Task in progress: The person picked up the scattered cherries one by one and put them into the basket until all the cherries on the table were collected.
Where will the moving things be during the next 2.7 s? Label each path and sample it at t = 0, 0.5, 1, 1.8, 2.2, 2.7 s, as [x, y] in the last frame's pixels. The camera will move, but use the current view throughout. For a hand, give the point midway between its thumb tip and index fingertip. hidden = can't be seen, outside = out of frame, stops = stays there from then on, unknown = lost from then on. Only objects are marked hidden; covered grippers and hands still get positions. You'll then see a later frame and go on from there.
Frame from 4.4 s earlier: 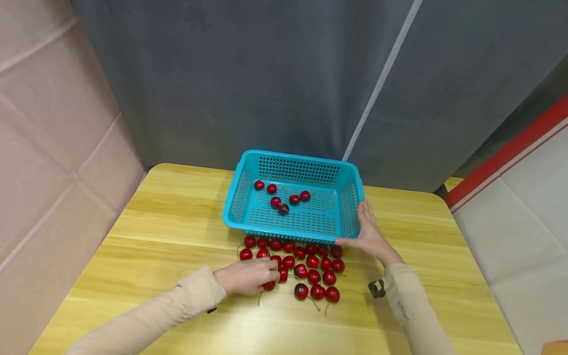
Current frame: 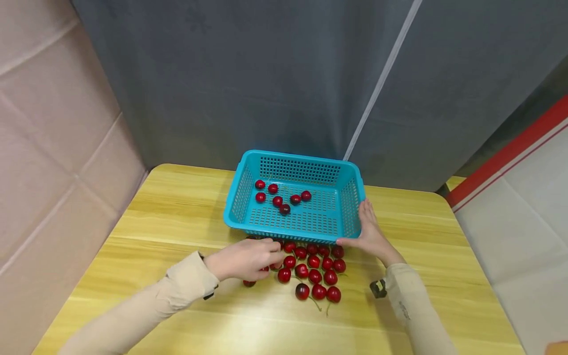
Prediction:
red cherry: [249, 282] [250, 282] [248, 282] [263, 258] [276, 213] [297, 187]
left hand: [272, 272] [256, 286] [250, 285] [264, 262] [277, 219] [298, 192]

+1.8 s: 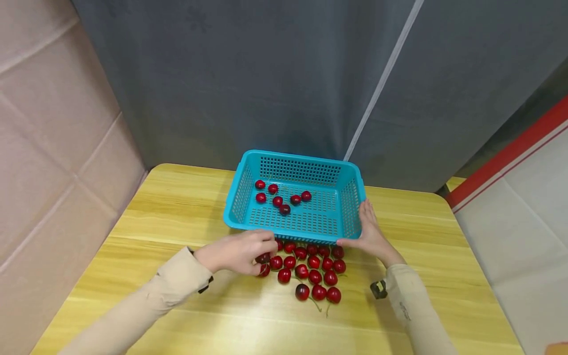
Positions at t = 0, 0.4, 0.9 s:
red cherry: [264, 258] [277, 214] [297, 187]
left hand: [264, 263] [278, 219] [299, 193]

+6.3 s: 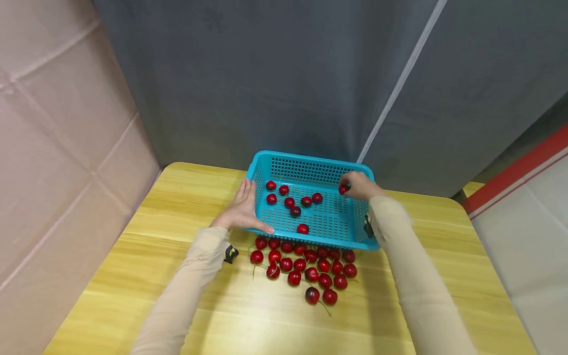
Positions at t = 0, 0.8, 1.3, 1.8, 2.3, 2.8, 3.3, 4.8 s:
red cherry: [344, 188] [330, 190] stops
red cherry with dark patch: [311, 295] [311, 295] [311, 295] [312, 295] [311, 299] [312, 299] [335, 240] [306, 214]
right hand: [342, 191] [341, 189] [326, 247] [311, 300] [305, 306] [306, 303] [331, 247] [338, 218]

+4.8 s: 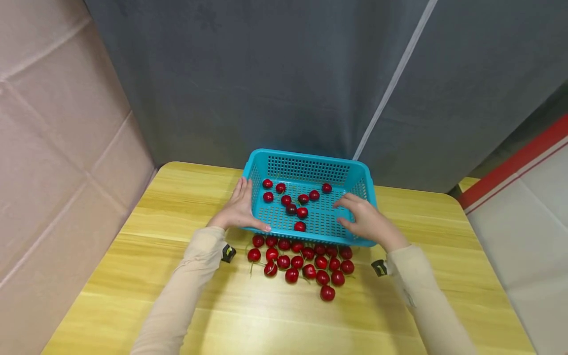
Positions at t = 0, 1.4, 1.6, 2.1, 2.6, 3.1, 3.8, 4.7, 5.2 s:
red cherry: [328, 293] [326, 294] [326, 295] [327, 296] [332, 292] [348, 262] [348, 214] [336, 199] [312, 231]
right hand: [334, 216] [325, 302] [324, 302] [324, 301] [329, 298] [344, 264] [345, 218] [334, 202] [335, 205]

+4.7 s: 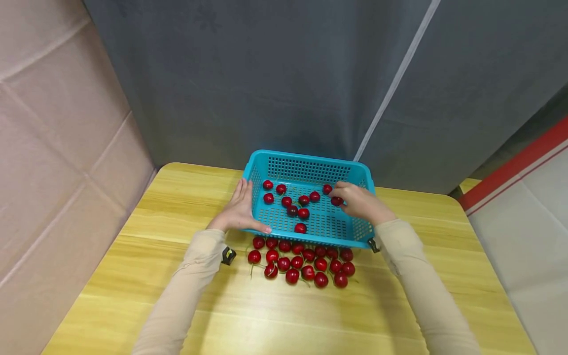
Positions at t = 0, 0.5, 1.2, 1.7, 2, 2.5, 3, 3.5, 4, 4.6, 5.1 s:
red cherry: [337, 200] [312, 233] stops
red cherry: [341, 280] [341, 280] [341, 280] [341, 280] [341, 280] [341, 285] [341, 285] [346, 276] [353, 252] [350, 211] [346, 194]
right hand: [335, 204] [336, 206] [340, 257] [339, 284] [340, 286] [338, 288] [339, 289] [344, 280] [347, 255] [349, 216] [343, 198]

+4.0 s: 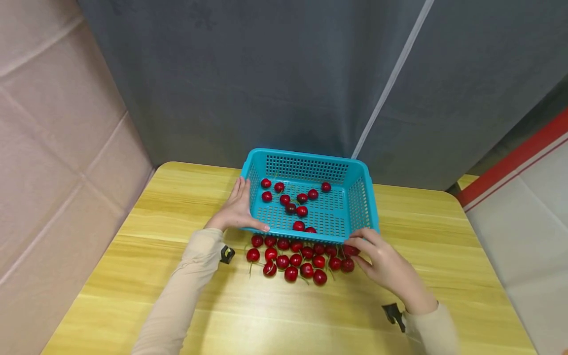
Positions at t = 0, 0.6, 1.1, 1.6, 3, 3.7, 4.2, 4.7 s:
red cherry: [351, 249] [348, 209] [343, 192] [340, 189] [320, 200] stops
right hand: [345, 252] [346, 214] [340, 196] [337, 191] [340, 265] [346, 271] [346, 272] [350, 273]

